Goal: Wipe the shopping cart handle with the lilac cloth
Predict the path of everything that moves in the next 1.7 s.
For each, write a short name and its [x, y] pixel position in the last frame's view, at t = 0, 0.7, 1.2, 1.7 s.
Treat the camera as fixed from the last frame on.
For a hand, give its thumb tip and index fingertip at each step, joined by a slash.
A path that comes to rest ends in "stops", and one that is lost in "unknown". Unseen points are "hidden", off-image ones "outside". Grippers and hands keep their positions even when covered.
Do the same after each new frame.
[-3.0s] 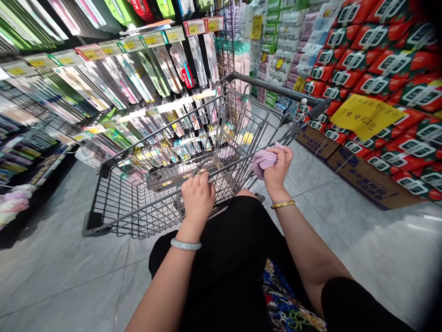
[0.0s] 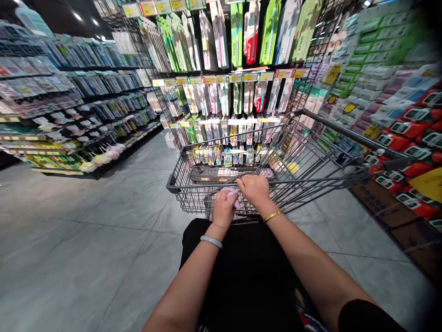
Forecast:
lilac cloth: [231, 196] [216, 200] [210, 197] [202, 197]
left hand: [234, 201]/[239, 195] [213, 205]/[219, 195] [205, 202]/[208, 193] [198, 200]/[199, 192]
right hand: [239, 180]/[244, 184] [239, 179]/[245, 185] [211, 186]/[220, 186] [210, 186]/[221, 187]

